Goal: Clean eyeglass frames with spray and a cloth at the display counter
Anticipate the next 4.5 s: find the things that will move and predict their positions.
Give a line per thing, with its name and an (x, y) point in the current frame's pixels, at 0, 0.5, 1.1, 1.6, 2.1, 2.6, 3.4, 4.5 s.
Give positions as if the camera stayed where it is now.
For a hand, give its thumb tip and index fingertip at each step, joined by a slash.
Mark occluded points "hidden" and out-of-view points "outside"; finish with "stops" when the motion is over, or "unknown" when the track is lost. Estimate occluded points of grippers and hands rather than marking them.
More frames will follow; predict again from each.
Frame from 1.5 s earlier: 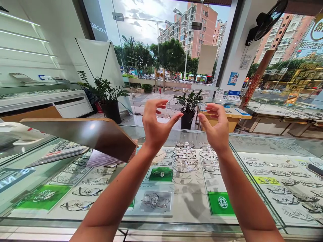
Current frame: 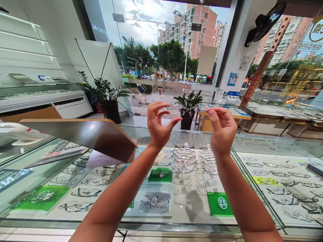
thin metal-frame eyeglasses: (190, 112) (191, 113) (191, 122) (192, 126) (189, 122) (188, 122) (189, 133) (192, 142)
left hand: (183, 120)/(166, 106) (185, 119)/(172, 107) (191, 129)/(185, 112) (189, 130)/(184, 110) (193, 123)/(190, 128) (193, 123)/(188, 126) (188, 132)/(187, 133) (198, 146)/(196, 145)
right hand: (211, 112)/(210, 112) (212, 112)/(211, 109) (198, 123)/(198, 123) (195, 127)/(195, 129) (191, 122)/(189, 125) (191, 125)/(187, 125) (213, 143)/(224, 153) (213, 143)/(223, 152)

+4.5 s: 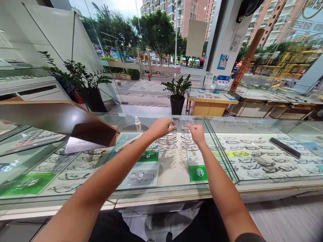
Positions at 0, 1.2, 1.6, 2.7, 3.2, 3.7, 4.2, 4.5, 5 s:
dark wire-frame eyeglasses: hidden (189, 156) (189, 156) (183, 192) (177, 217) (195, 172) (198, 170) stops
shallow white drawer: hidden (154, 211) (164, 208) (166, 222) stops
glass display case door: hidden (162, 186) (162, 186) (145, 208) (148, 231) outside (150, 238) (149, 241) outside
left hand: (176, 129)/(174, 128) (159, 198)/(158, 200) (156, 214)/(156, 216) (133, 229)/(136, 224) outside outside outside outside outside
right hand: (188, 124)/(197, 132) (214, 171)/(214, 176) (203, 162)/(201, 161) (195, 186)/(200, 184) (194, 217)/(193, 222) (203, 172)/(200, 176) (205, 169)/(201, 167) (196, 162)/(197, 164) (196, 163)/(198, 166)

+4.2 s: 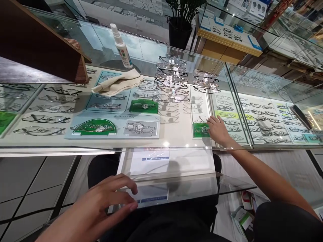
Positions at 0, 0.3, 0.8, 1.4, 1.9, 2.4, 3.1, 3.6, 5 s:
dark thin-rimmed eyeglasses: (206, 85) (206, 85) (206, 85) (206, 85) (203, 84) (203, 83) (181, 159) (185, 111) (200, 111)
glass display case door: (161, 191) (160, 192) (161, 194) (160, 194) (158, 197) (155, 199) (156, 196) stops
left hand: (136, 204)/(134, 212) (135, 207)/(133, 213) (132, 208)/(133, 211) (134, 208)/(133, 209) (137, 211)/(131, 219) (136, 221)/(130, 223) (126, 188)/(103, 156) (125, 178)/(92, 151) (120, 179)/(92, 152)
right hand: (209, 127)/(205, 124) (201, 119)/(200, 121) (200, 120)/(200, 123) (185, 174)/(184, 174) (208, 92)/(208, 92) (211, 90)/(208, 92) (191, 156)/(188, 161) (190, 112)/(184, 110) (202, 112)/(200, 107)

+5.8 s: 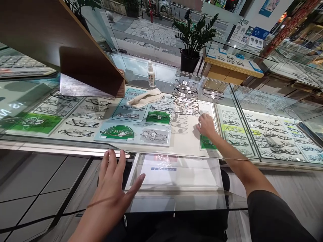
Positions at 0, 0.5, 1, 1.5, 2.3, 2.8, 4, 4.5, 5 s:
black-rimmed eyeglasses: (213, 95) (213, 95) (214, 95) (211, 94) (188, 179) (199, 124) (206, 112) stops
right hand: (197, 126)/(198, 122) (185, 181)/(210, 187) (218, 95)/(220, 93) (213, 96)/(212, 97) (197, 178)/(193, 183) (199, 126)/(195, 124) (208, 113)/(205, 112) (207, 111)/(206, 110) (206, 109)/(205, 109)

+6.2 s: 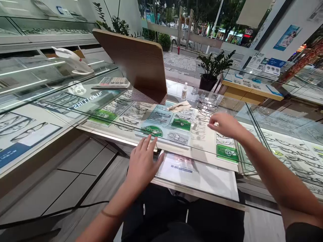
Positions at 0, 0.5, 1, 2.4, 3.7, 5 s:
dark metal-frame eyeglasses: (205, 117) (205, 117) (200, 127) (200, 142) (201, 140) (202, 143)
right hand: (207, 127)/(211, 130) (208, 118)/(208, 119) (206, 131)/(206, 133) (203, 144)/(202, 145) (202, 143)/(202, 141) (200, 134)/(207, 138)

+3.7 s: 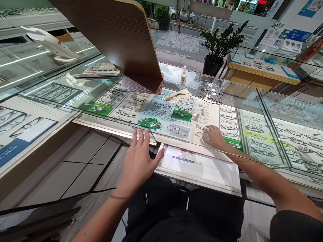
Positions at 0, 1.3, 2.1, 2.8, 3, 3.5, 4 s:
black-rimmed eyeglasses: (210, 97) (210, 97) (205, 97) (200, 171) (202, 154) (203, 127) (205, 118)
left hand: (163, 148)/(147, 130) (162, 148)/(147, 130) (161, 147)/(147, 130) (156, 145)/(148, 132) (143, 118)/(139, 112) (139, 82)/(125, 85) (136, 80)/(126, 87)
right hand: (203, 136)/(203, 133) (200, 129)/(209, 134) (211, 100)/(210, 101) (212, 173)/(209, 171) (210, 156)/(208, 156) (208, 128)/(206, 128) (208, 119)/(206, 119)

